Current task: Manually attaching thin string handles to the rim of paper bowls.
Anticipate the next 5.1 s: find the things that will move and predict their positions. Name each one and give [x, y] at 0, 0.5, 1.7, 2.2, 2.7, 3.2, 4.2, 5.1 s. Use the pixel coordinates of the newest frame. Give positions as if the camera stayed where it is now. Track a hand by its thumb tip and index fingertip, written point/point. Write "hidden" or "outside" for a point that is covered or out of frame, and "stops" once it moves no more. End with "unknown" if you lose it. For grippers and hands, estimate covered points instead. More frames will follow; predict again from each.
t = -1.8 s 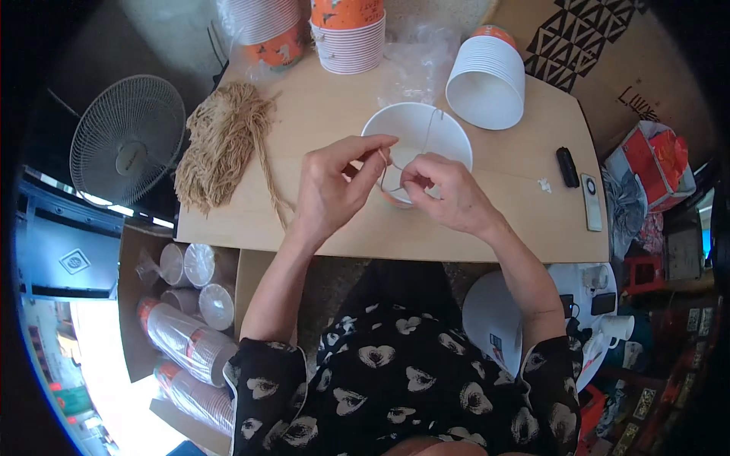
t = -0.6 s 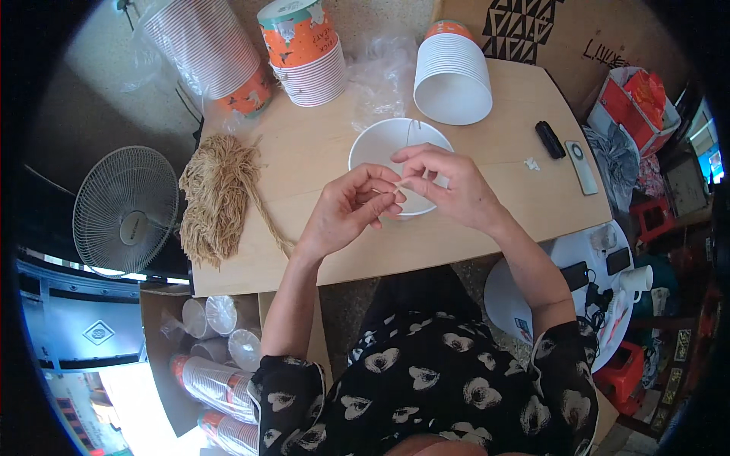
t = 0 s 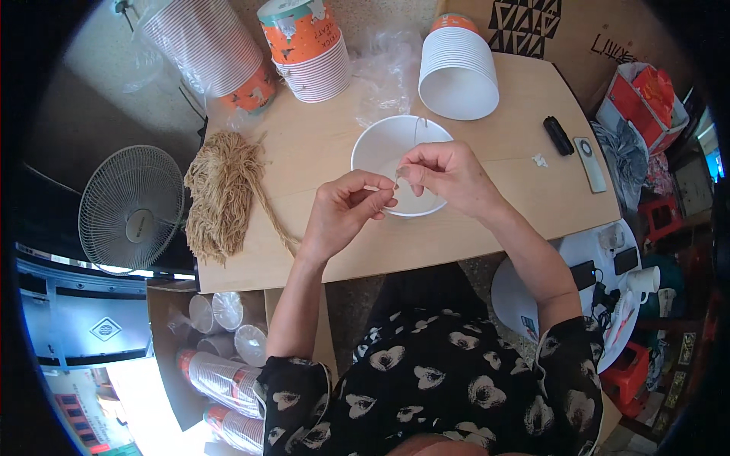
thin tan string: [398, 178] [392, 173] [389, 178] [389, 179] [389, 185] [390, 186] [389, 195] [395, 194]
left hand: [387, 194]/[391, 187] [380, 198]/[379, 175] [386, 202]/[380, 179] [386, 194]/[378, 175] [384, 195]/[381, 182] [383, 197]/[381, 190] [382, 204]/[380, 197] [391, 207]/[384, 200]
right hand: [403, 172]/[401, 175] [394, 168]/[392, 171] [389, 173]/[391, 177] [389, 179]/[394, 184] [391, 184]/[396, 190] [399, 166]/[397, 172] [397, 202]/[400, 198] [399, 195]/[398, 195]

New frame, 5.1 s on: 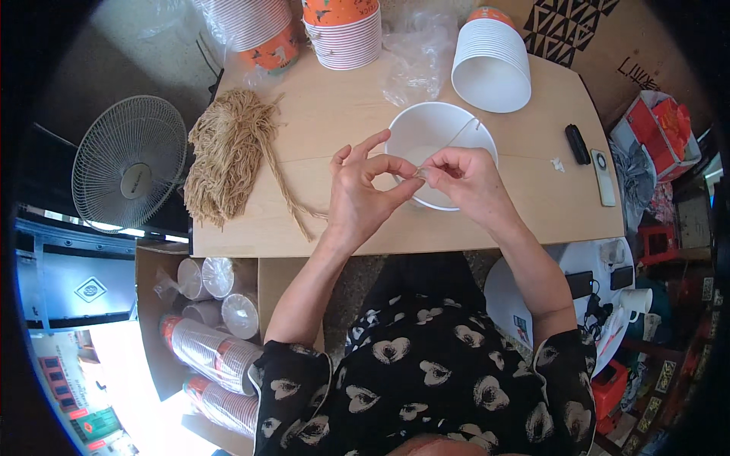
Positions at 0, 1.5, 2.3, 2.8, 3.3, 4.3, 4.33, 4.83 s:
orange paper bowl with white inside: [440, 153] [440, 153] [440, 153] [440, 153] [440, 153] [450, 173] [450, 176] [453, 189]
thin tan string: [421, 172] [413, 175] [415, 176] [420, 172] [430, 168] [480, 112] [480, 113] [479, 127]
left hand: [416, 185]/[410, 176] [408, 187]/[404, 180] [411, 187]/[408, 178] [413, 186]/[410, 160] [420, 181]/[418, 164] [409, 181]/[406, 155] [409, 178]/[404, 149] [406, 154]/[410, 126]
right hand: [425, 174]/[423, 174] [423, 173]/[420, 168] [423, 174]/[422, 171] [427, 162]/[427, 167] [433, 164]/[434, 168] [473, 88]/[463, 84] [470, 85]/[459, 82] [464, 108]/[454, 112]

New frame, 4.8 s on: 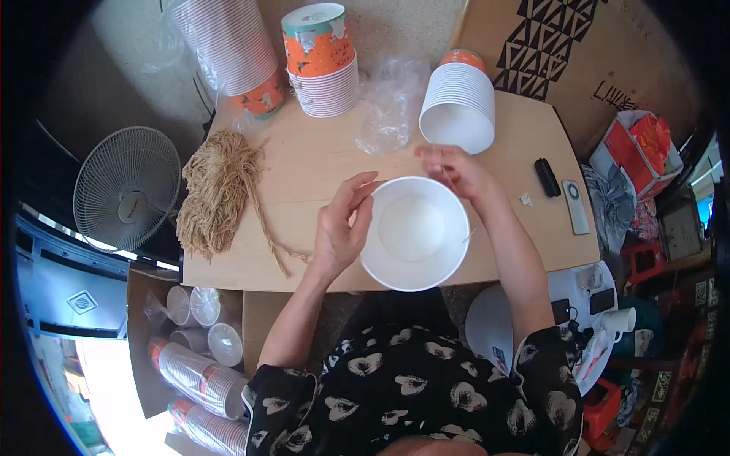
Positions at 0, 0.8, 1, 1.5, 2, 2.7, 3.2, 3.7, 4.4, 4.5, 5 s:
orange paper bowl with white inside: [413, 233] [360, 186] [304, 107] [305, 12] [320, 46] stops
thin tan string: [439, 173] [426, 201] hidden hidden hidden hidden hidden hidden hidden hidden hidden
orange paper bowl with white inside: [456, 127] [456, 127] [456, 127] [456, 127] [456, 127] [453, 129] [454, 134] [472, 154] [446, 231] [441, 235] [430, 248]
left hand: [369, 203]/[372, 177] [292, 216]/[335, 184] [252, 153]/[264, 119] [322, 21]/outside [339, 21]/outside [425, 116]/[417, 109] [421, 123]/[409, 121] [434, 139]/[442, 117] [403, 208]/[405, 188] [401, 211]/[402, 189] [391, 214]/[399, 207]
right hand: [425, 156]/[416, 160] [436, 157]/[433, 152] [393, 67]/[390, 64] [383, 13]/[377, 9] [466, 169]/[461, 161] [474, 152]/[477, 154] [475, 153]/[478, 158] [478, 172]/[489, 160] [454, 278]/[494, 215] [451, 282]/[491, 220] [448, 304]/[491, 232]

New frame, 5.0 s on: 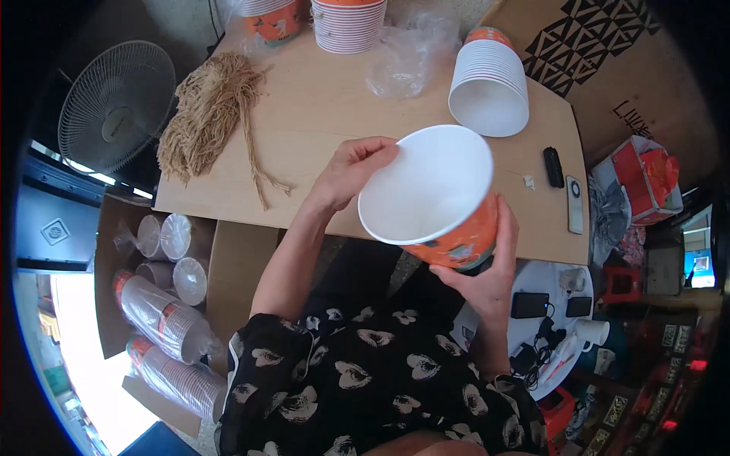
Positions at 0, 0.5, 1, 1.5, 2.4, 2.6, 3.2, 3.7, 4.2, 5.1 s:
orange paper bowl with white inside: [433, 196] [412, 180] [374, 176] [347, 182] [403, 140] [405, 141] [397, 134] stops
thin tan string: hidden hidden hidden hidden hidden [260, 183] [253, 192] [341, 259] [416, 279] [408, 206]
left hand: [394, 156]/[404, 151] [365, 127]/[386, 132] [371, 142]/[381, 136] [357, 147]/[364, 145] [248, 218]/[251, 210] [252, 189]/[248, 184] [254, 200]/[252, 197] [357, 266]/[354, 264] [405, 279]/[418, 270] [380, 185]/[393, 170]
right hand: [439, 265]/[500, 197] [429, 264]/[476, 187] [401, 258]/[452, 176] [384, 264]/[432, 186] [395, 196]/[428, 168] [400, 198]/[431, 169] [398, 233]/[403, 211] [362, 272]/[359, 259] [424, 260]/[422, 230] [408, 211]/[415, 213]

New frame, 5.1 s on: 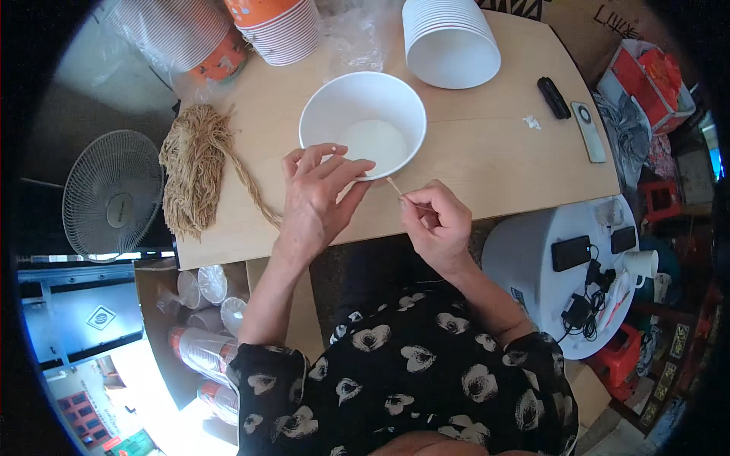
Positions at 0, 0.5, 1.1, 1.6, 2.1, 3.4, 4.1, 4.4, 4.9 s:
orange paper bowl with white inside: [364, 128] [365, 125] [343, 137] stops
thin tan string: [401, 196] [405, 194] [406, 231] [398, 234] [409, 196] [400, 185] [409, 160] [372, 161] [393, 150]
left hand: [366, 184]/[371, 166] [372, 183]/[378, 165] [387, 233]/[389, 215] [385, 225]/[379, 224] [347, 179]/[345, 163] [380, 172]/[390, 165] [399, 154]/[403, 149] [374, 193]/[376, 159] [387, 168]/[383, 144]
right hand: [402, 201]/[411, 202] [404, 198]/[413, 202] [414, 237]/[417, 236] [407, 241]/[408, 235] [413, 197]/[417, 198] [399, 187]/[404, 185] [402, 170]/[405, 158] [378, 169]/[372, 164] [401, 151]/[392, 147]

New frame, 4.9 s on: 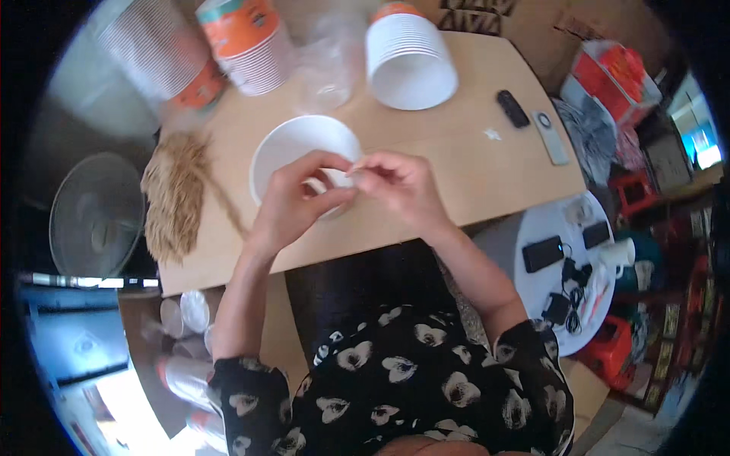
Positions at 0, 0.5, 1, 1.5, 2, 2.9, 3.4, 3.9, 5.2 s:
thin tan string: [351, 174] [369, 192] [373, 173] [388, 170] [389, 169] [383, 170] [383, 166] [384, 173] [373, 176]
left hand: [348, 191]/[343, 170] [355, 170]/[358, 171] [368, 184]/[375, 184] [372, 184]/[379, 183] [369, 191]/[379, 179] [372, 194]/[377, 184] [365, 187]/[378, 181] [367, 182]/[371, 166] [363, 185]/[369, 173]
right hand: [358, 174]/[351, 171] [385, 194]/[388, 190] [382, 162]/[380, 155] [396, 184]/[383, 165] [392, 175]/[389, 168] [383, 166]/[384, 155] [389, 160]/[387, 152] [379, 171]/[377, 164] [378, 170]/[377, 176]

